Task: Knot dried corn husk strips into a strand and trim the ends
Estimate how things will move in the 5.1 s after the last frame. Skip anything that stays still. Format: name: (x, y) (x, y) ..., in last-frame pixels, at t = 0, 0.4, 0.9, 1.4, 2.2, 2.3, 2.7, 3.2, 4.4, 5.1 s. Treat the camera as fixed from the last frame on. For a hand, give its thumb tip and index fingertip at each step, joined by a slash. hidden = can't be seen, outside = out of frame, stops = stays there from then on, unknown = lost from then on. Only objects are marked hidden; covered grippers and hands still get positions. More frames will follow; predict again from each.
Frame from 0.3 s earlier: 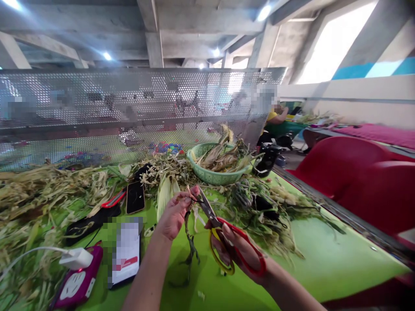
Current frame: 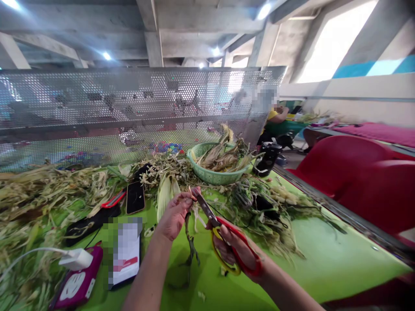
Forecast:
scissors with red and yellow handles: (219, 232) (229, 211) (218, 225) (213, 225) (210, 224) (210, 224) (221, 213) (217, 212) (230, 208) (230, 208)
left hand: (192, 201)/(191, 197) (188, 199)/(187, 194) (185, 195)/(186, 192) (188, 197)/(187, 193) (188, 197)/(187, 192) (189, 197)/(187, 193) (184, 195)/(184, 191) (191, 197)/(190, 195) (195, 199)/(193, 196) (195, 198)/(192, 197)
right hand: (220, 228)/(207, 228) (225, 210)/(217, 210) (222, 225)/(208, 222) (216, 222)/(206, 231) (214, 218)/(202, 223) (213, 219)/(203, 223) (214, 209)/(210, 207) (204, 197)/(198, 198) (203, 196)/(206, 201) (203, 194)/(209, 200)

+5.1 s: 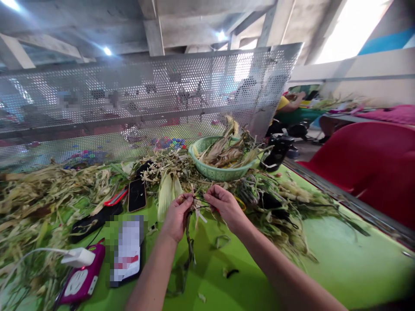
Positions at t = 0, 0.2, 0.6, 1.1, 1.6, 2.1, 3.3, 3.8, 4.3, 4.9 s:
knotted corn husk strand: (189, 226) (190, 226) (197, 212) (205, 221) (201, 236) (203, 234) (201, 229) (200, 230) (200, 229) (197, 229)
left hand: (195, 198)/(192, 195) (194, 197)/(191, 194) (195, 200)/(200, 195) (203, 224)/(209, 221) (197, 235)/(202, 234) (201, 231)/(200, 230) (200, 230)/(198, 227) (199, 230)/(198, 227) (199, 232)/(198, 228) (193, 231)/(198, 226)
right hand: (204, 193)/(210, 199) (203, 197)/(207, 199) (207, 195)/(210, 199) (209, 214)/(210, 216) (201, 222)/(200, 221) (211, 223)/(205, 224) (205, 226)/(202, 227) (204, 226)/(201, 227) (204, 226)/(202, 228) (201, 227)/(196, 228)

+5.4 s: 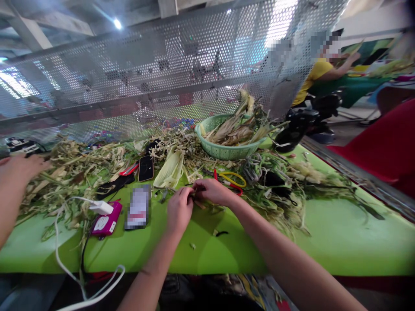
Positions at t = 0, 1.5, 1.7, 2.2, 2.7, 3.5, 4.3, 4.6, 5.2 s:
right hand: (199, 195)/(192, 193) (196, 195)/(193, 194) (197, 194)/(193, 193) (198, 196)/(193, 194) (197, 194)/(192, 194) (202, 190)/(199, 191) (202, 189)/(200, 190) (206, 184)/(203, 186) (199, 184)/(199, 183)

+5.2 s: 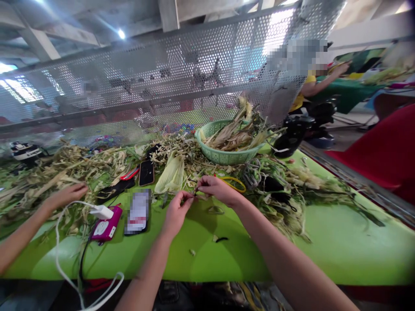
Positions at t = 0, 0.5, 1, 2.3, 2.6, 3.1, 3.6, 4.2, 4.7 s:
left hand: (193, 198)/(192, 199) (191, 198)/(191, 199) (190, 197)/(188, 196) (193, 197)/(191, 196) (191, 196)/(189, 196) (189, 198)/(188, 196) (184, 198)/(188, 195) (185, 196)/(187, 194) (183, 196)/(183, 196)
right hand: (198, 189)/(198, 188) (194, 190)/(197, 190) (195, 192)/(196, 188) (197, 196)/(192, 195) (197, 192)/(193, 194) (196, 196)/(193, 197) (194, 201)/(189, 195) (191, 195)/(190, 195) (200, 184)/(201, 185)

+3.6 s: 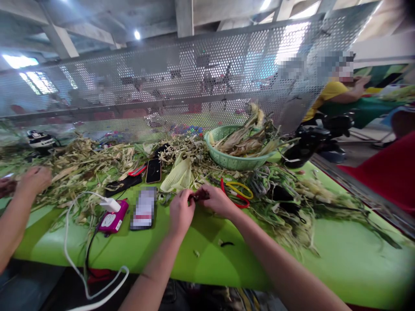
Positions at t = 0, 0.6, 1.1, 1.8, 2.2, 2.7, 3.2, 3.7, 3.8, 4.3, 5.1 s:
knotted corn husk strand: (195, 197) (195, 196) (197, 192) (198, 194) (197, 187) (206, 200) (202, 194) (196, 201) (199, 201) (203, 201) (199, 202)
left hand: (190, 199)/(195, 196) (192, 197)/(195, 195) (190, 196)/(190, 196) (191, 196)/(190, 205) (188, 182)/(192, 186) (211, 188)/(209, 188) (205, 176)/(204, 177) (202, 179)/(202, 181) (204, 179)/(203, 182) (205, 181)/(207, 182) (203, 179)/(210, 183)
right hand: (200, 203)/(196, 196) (198, 197)/(196, 196) (208, 187)/(209, 187) (205, 187)/(203, 181) (205, 186)/(207, 183) (215, 176)/(218, 180) (212, 176)/(212, 178) (206, 181)/(210, 183) (206, 181)/(209, 181) (208, 180)/(212, 180) (205, 180)/(213, 178)

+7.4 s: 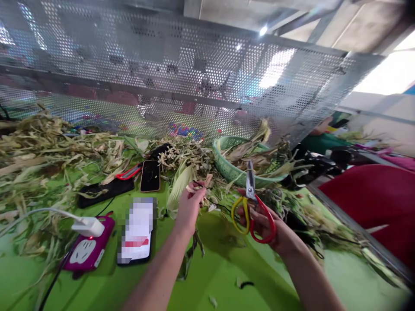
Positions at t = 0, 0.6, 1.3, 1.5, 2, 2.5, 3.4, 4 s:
scissors with red and yellow handles: (252, 206) (254, 214) (243, 219) (243, 219) (244, 216) (243, 216) (243, 217) (247, 216)
knotted corn husk strand: (196, 225) (198, 227) (197, 237) (197, 237) (201, 235) (197, 235) (197, 234) (194, 227)
left hand: (206, 188)/(206, 187) (210, 190)/(209, 193) (217, 200)/(218, 202) (218, 201)/(217, 203) (219, 200)/(219, 201) (218, 195)/(215, 196) (216, 197)/(216, 197) (216, 195)/(214, 193)
right hand: (251, 210)/(242, 193) (256, 218)/(239, 200) (240, 228)/(226, 211) (237, 225)/(225, 212) (235, 218)/(228, 210) (239, 223)/(230, 203) (233, 218)/(229, 216) (244, 223)/(232, 210)

